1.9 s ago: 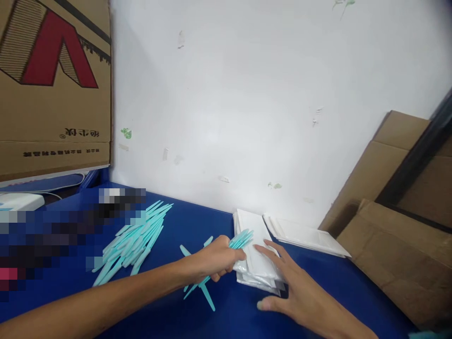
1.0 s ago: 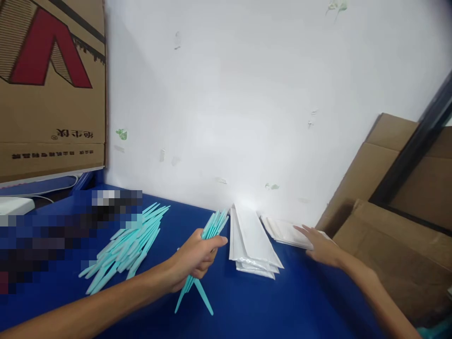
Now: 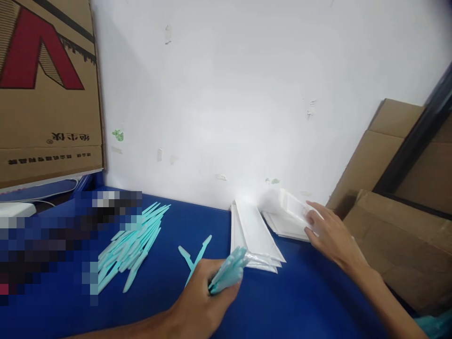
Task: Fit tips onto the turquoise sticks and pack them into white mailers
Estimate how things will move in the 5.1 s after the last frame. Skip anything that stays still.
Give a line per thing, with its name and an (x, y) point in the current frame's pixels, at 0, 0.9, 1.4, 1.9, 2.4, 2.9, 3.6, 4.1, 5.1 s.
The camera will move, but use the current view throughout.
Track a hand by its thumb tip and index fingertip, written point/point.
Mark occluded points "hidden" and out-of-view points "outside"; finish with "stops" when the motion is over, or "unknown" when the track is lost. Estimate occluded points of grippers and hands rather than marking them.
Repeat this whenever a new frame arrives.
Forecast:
bunch of turquoise sticks: (225, 273) (217, 243) (214, 231) (220, 238) hidden hidden hidden hidden hidden
white bubble mailer: (304, 217) (266, 251) (280, 247) (280, 252) (275, 261) hidden (289, 188) (276, 252) (230, 222)
right hand: (309, 227)/(309, 224) (251, 287)/(246, 232) (266, 258)/(255, 227) (262, 269)/(247, 235) (252, 279)/(234, 242) (291, 236)/(291, 214) (283, 183)/(315, 140) (320, 166)/(299, 156) (303, 160)/(290, 137)

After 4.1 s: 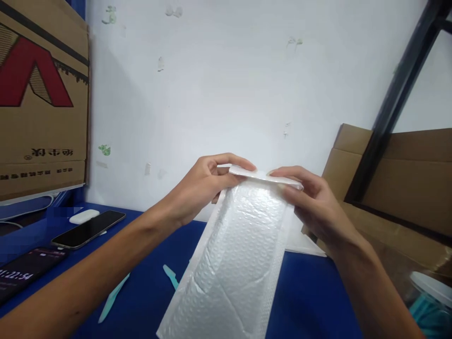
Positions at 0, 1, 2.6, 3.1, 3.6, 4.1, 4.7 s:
white bubble mailer: (237, 259) (206, 237) (206, 249) stops
single turquoise stick: (172, 277) (172, 277) (172, 277) (172, 277) (160, 288) stops
single turquoise stick: (170, 306) (170, 306) (170, 306) (170, 306) (162, 269) hidden hidden
left hand: (246, 176)/(255, 173) (241, 178)/(238, 188) (202, 229)/(199, 223) (184, 287)/(181, 263) (170, 278)/(167, 256) (228, 246)/(224, 241) (233, 251)/(226, 256)
right hand: (281, 186)/(267, 177) (269, 181)/(260, 161) (248, 236)/(252, 235) (249, 238)/(253, 236) (248, 237)/(254, 237) (238, 238)/(250, 240) (236, 237)/(249, 232)

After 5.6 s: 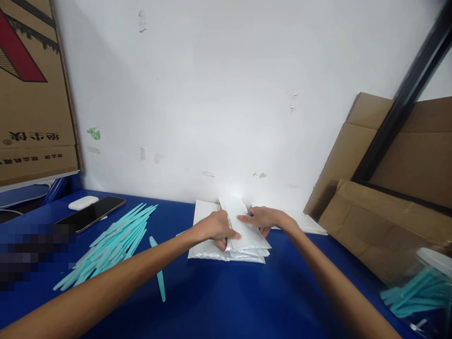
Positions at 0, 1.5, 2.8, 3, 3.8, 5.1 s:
bunch of turquoise sticks: hidden hidden (159, 208) (151, 212) (151, 220) (212, 247)
left hand: (241, 240)/(230, 240) (222, 216)/(217, 218) (156, 219)/(155, 224) (148, 224)/(141, 232) (153, 230)/(146, 234) (214, 235)/(221, 258)

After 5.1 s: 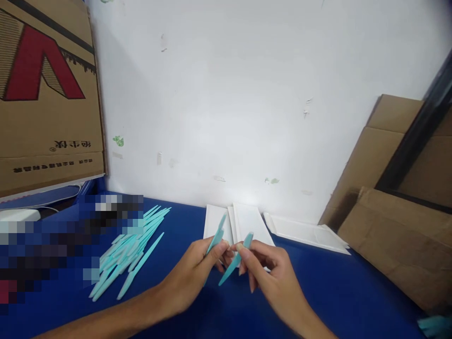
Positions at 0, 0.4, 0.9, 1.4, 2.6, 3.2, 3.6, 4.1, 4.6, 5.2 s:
bunch of turquoise sticks: (226, 250) (232, 254) (233, 261) (242, 263) (233, 274) stops
small bunch of turquoise sticks: hidden hidden hidden hidden hidden (161, 211) (160, 212) (160, 221) (161, 214) (159, 217)
left hand: (228, 239)/(234, 262) (236, 261)/(238, 288) (235, 297)/(226, 299) (163, 227)/(164, 227) (162, 233)/(158, 226) (170, 214)/(162, 219) (166, 220)/(163, 218) (162, 234)/(159, 226) (164, 221)/(159, 224) (156, 230)/(149, 241)
right hand: (237, 251)/(240, 273) (235, 250)/(233, 270) (227, 259)/(224, 272) (243, 249)/(239, 261) (231, 261)/(232, 281) (231, 261)/(233, 280) (232, 261)/(231, 279) (231, 264)/(232, 283) stops

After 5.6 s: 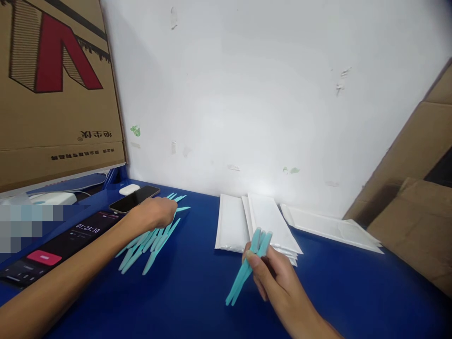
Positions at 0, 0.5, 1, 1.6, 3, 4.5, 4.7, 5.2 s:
small bunch of turquoise sticks: (173, 212) (175, 214) (183, 229) (187, 224) (191, 227) (203, 197) (205, 206) (222, 236)
left hand: (170, 223)/(165, 229) (174, 227)/(168, 228) (189, 229)/(179, 230) (190, 219)/(184, 224) (190, 232)/(190, 234) (215, 191)/(213, 208) (222, 197)/(211, 215) (238, 230)/(226, 256)

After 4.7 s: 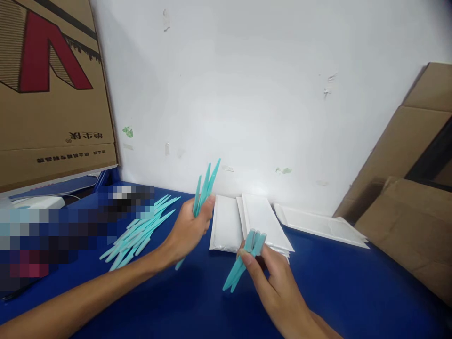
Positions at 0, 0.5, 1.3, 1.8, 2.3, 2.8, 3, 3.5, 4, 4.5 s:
bunch of turquoise sticks: (244, 259) (240, 263) (236, 272) (222, 249) (230, 248) (230, 256) (232, 255) (233, 259) (236, 264) (238, 258)
small bunch of turquoise sticks: (199, 207) (216, 237) (216, 263) (215, 252) (228, 248) (229, 256) (230, 255) (232, 259) (234, 264) (236, 257)
left hand: (216, 198)/(205, 217) (231, 230)/(220, 257) (244, 236)/(235, 258) (232, 225)/(234, 247) (251, 256)/(228, 268) (254, 260)/(241, 280) (258, 264)/(236, 284) (259, 270)/(241, 293) (265, 280)/(247, 293) (257, 263)/(241, 282)
right hand: (243, 252)/(240, 265) (240, 258)/(237, 266) (247, 262)/(230, 260) (259, 274)/(234, 262) (257, 269)/(261, 229) (251, 279)/(252, 238) (250, 282)/(253, 238) (254, 278)/(247, 240) (246, 287)/(241, 245) (280, 240)/(270, 219)

